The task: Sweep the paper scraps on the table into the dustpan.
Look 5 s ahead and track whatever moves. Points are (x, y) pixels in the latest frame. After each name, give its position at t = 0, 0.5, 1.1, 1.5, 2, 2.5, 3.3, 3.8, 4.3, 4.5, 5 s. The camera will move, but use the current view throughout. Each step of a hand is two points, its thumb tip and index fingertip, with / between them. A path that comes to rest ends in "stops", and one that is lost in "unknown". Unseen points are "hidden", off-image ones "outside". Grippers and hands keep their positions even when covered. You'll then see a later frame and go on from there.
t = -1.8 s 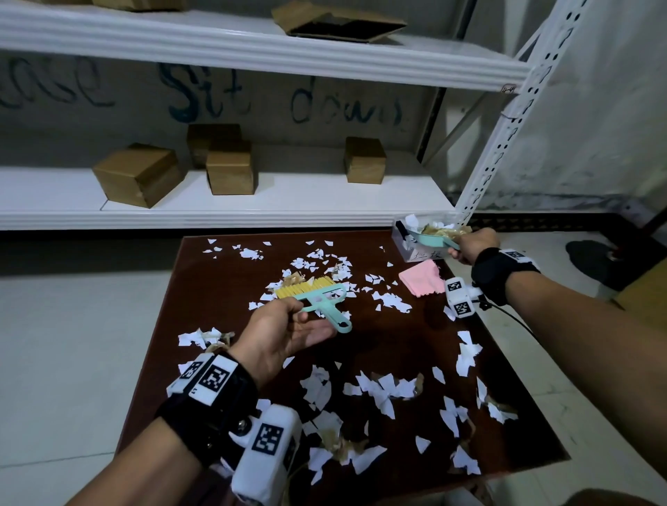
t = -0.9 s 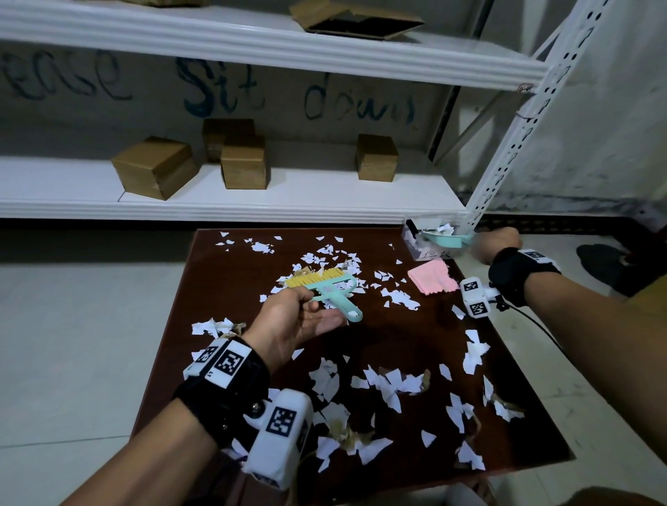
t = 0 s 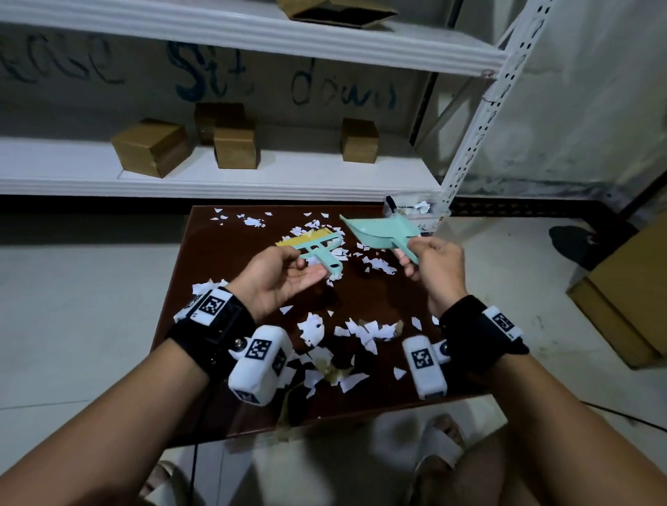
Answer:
mint green dustpan: (379, 232) (339, 268) (291, 246) (282, 243) (274, 245) (263, 222) (264, 219) (268, 222) (273, 225) (276, 227) (283, 229)
mint hand brush with yellow bristles: (314, 245) (316, 265) (319, 242) (302, 226) (316, 216) (334, 255) (290, 393) (325, 330) (340, 336) (340, 361) (353, 331)
pile of paper scraps: (346, 341) (346, 341) (346, 341) (346, 341) (346, 341) (346, 341) (312, 361) (329, 321) (324, 303) stops
left hand: (299, 256)/(299, 262) (303, 283)/(305, 294) (313, 258)/(325, 271) (299, 248)/(308, 258) (307, 263)/(306, 262) (236, 241)/(234, 229) (243, 213)/(242, 229) (262, 235)/(251, 234) (266, 240)/(252, 230) (270, 242)/(257, 233) (275, 246)/(265, 243)
right hand: (413, 247)/(405, 245) (353, 288)/(352, 284) (317, 294)/(316, 290) (312, 286)/(307, 270) (352, 247)/(340, 254) (366, 257)/(370, 271) (305, 367)/(320, 363) (332, 312)/(343, 309) (347, 316)/(352, 311) (346, 337)/(350, 330) (351, 316)/(356, 306)

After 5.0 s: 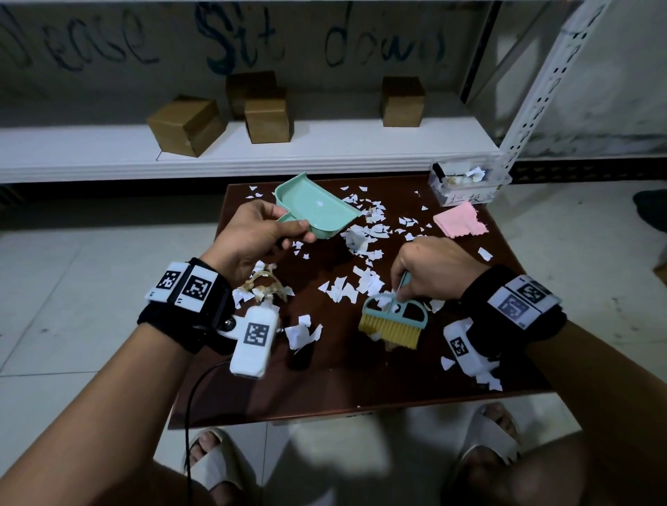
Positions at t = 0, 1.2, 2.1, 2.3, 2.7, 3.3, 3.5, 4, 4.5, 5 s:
mint green dustpan: (315, 207) (325, 237) (334, 235) (324, 242) (322, 255) (307, 262) (313, 277) (318, 289) (337, 289) (337, 289)
mint hand brush with yellow bristles: (394, 318) (395, 246) (400, 259) (409, 245) (430, 232) (514, 243) (524, 257) (485, 271) (430, 275) (425, 271)
pile of paper scraps: (365, 286) (374, 282) (371, 282) (369, 279) (380, 282) (390, 281) stops
left hand: (307, 225)/(296, 222) (308, 248)/(308, 251) (313, 247)/(313, 251) (308, 251)/(303, 246) (307, 266)/(298, 247) (283, 266)/(278, 253) (284, 279)/(280, 266) (291, 291)/(291, 275) (302, 294)/(305, 280) (306, 292)/(306, 280)
right hand: (392, 301)/(397, 290) (418, 228)/(426, 231) (408, 239)/(417, 239) (428, 227)/(430, 229) (455, 214)/(455, 213) (519, 207)/(533, 219) (527, 215)/(540, 221) (475, 237)/(485, 235) (425, 241)/(435, 252) (418, 239)/(438, 255)

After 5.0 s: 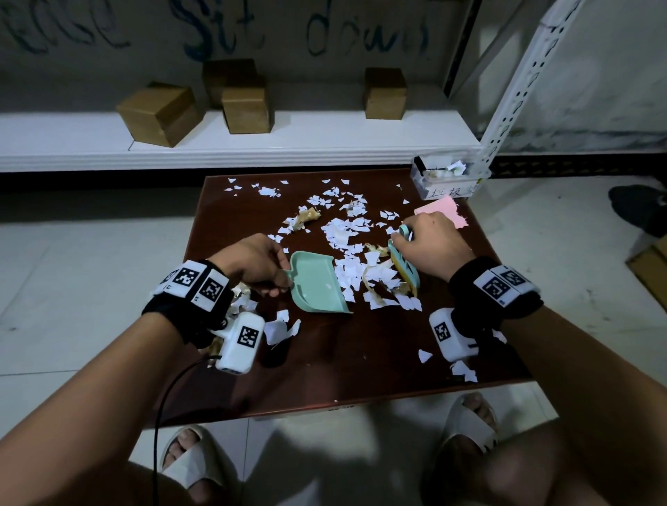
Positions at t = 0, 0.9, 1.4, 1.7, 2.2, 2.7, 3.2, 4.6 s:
mint green dustpan: (315, 283) (319, 282) (319, 282) (318, 282) (322, 282) (329, 282) (331, 283) (332, 267)
mint hand brush with yellow bristles: (403, 264) (384, 271) (371, 266) (381, 255) (412, 265) (379, 266) (372, 248) (389, 213)
pile of paper scraps: (369, 275) (360, 276) (353, 273) (353, 270) (357, 267) (353, 266) (342, 263) (344, 247)
left hand: (283, 287)/(283, 274) (295, 283)/(290, 275) (295, 284)/(290, 277) (292, 285)/(286, 275) (282, 293)/(286, 282) (288, 297)/(291, 285) (286, 302)/(294, 292) (291, 290)/(291, 277)
right hand: (396, 233)/(416, 248) (384, 233)/(400, 251) (377, 234)/(391, 252) (389, 216)/(400, 236) (407, 226)/(418, 243) (383, 228)/(397, 251) (381, 206)/(390, 232) (408, 191)/(404, 208)

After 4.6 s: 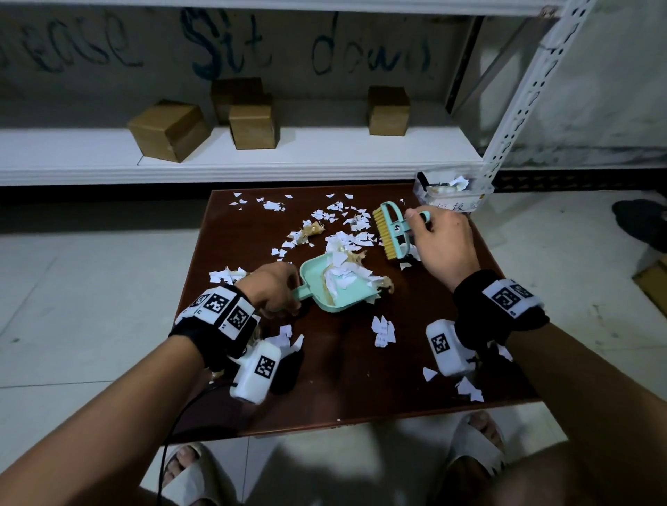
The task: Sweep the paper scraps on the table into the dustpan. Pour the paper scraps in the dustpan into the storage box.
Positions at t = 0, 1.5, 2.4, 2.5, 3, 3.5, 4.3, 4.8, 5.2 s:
mint green dustpan: (336, 283) (341, 219) (368, 222) (374, 221) (430, 195) (446, 178) (446, 186) (453, 184) (451, 188)
mint hand brush with yellow bristles: (393, 230) (335, 303) (354, 301) (357, 299) (424, 262) (440, 235) (454, 236) (457, 240) (456, 245)
pile of paper scraps: (348, 263) (337, 212) (360, 210) (365, 211) (349, 250) stops
left hand: (295, 306)/(295, 292) (339, 257)/(319, 250) (354, 281)/(351, 246) (349, 268)/(344, 242) (323, 241)/(308, 225) (293, 216)/(280, 206) (275, 202)/(261, 191) (284, 203)/(269, 192) (291, 203)/(278, 194)
right hand: (412, 208)/(408, 225) (334, 246)/(326, 262) (358, 254)/(360, 254) (364, 252)/(368, 252) (429, 212)/(431, 214) (449, 185)/(457, 189) (463, 182)/(467, 185) (467, 184)/(475, 189) (465, 189)/(473, 192)

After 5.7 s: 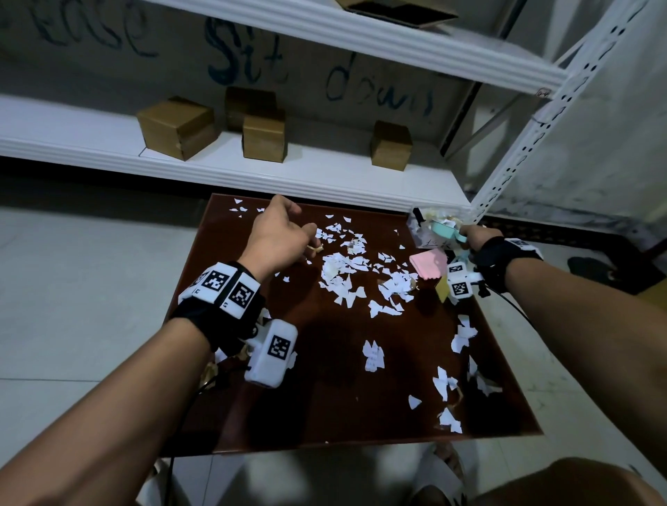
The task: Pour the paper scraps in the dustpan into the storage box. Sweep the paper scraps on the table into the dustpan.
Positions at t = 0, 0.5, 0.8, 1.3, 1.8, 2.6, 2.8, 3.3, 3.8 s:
mint green dustpan: (445, 230) (450, 230) (450, 232) (426, 209) (361, 210) (343, 201) (339, 203) (296, 175) (245, 148)
mint hand brush with yellow bristles: (444, 284) (454, 277) (443, 290) (412, 286) (358, 297) (349, 294) (343, 294) (362, 249) (331, 234)
pile of paper scraps: (356, 275) (356, 275) (356, 275) (356, 275) (356, 275) (356, 275) (356, 275) (356, 275) (334, 270)
left hand: (310, 225)/(298, 214) (315, 225)/(305, 215) (320, 231)/(309, 222) (340, 248)/(337, 252) (364, 257)/(359, 264) (350, 244)/(349, 246) (344, 243)/(342, 246) (291, 216)/(298, 223) (239, 176)/(240, 185)
right hand: (458, 233)/(461, 240) (453, 239)/(462, 240) (448, 251)/(450, 258) (422, 238)/(421, 257) (370, 244)/(369, 258) (352, 245)/(348, 251) (348, 247)/(344, 251) (375, 239)/(371, 232) (339, 234)/(331, 217)

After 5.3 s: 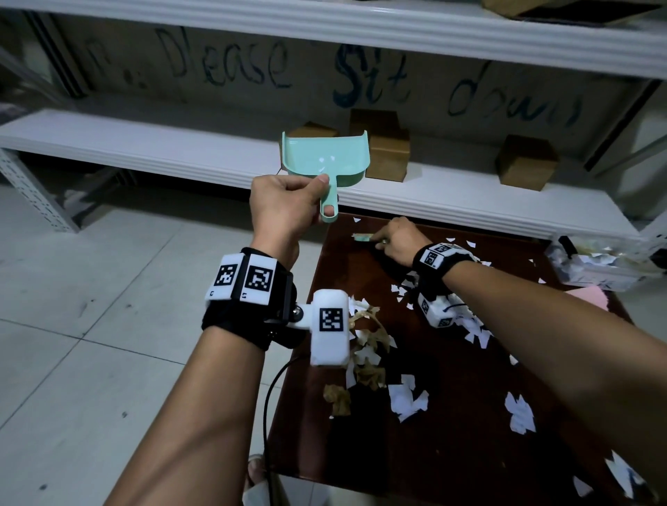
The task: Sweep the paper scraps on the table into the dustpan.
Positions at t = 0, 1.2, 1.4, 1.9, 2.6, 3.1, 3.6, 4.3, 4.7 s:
mint green dustpan: (325, 159) (324, 155) (332, 154) (352, 159) (360, 163) (367, 167) (378, 172) stops
mint hand brush with yellow bristles: (364, 238) (359, 231) (371, 252) (390, 281) (405, 228) (413, 271) (428, 280) (455, 228) (465, 233)
pile of paper scraps: (459, 313) (456, 311) (470, 316) (469, 313) (458, 309) (470, 317) (489, 328) (495, 321) (492, 320)
left hand: (325, 179)/(325, 190) (325, 175)/(325, 185) (332, 174)/(333, 184) (352, 181)/(352, 190) (360, 184)/(359, 197) (367, 189)/(368, 199) (377, 192)/(377, 200) stops
right hand: (382, 246)/(375, 241) (370, 241)/(367, 238) (381, 264)/(375, 258) (416, 283)/(408, 275) (412, 232)/(411, 228) (427, 285)/(423, 282) (450, 288)/(441, 280) (468, 230)/(466, 225) (479, 238)/(478, 232)

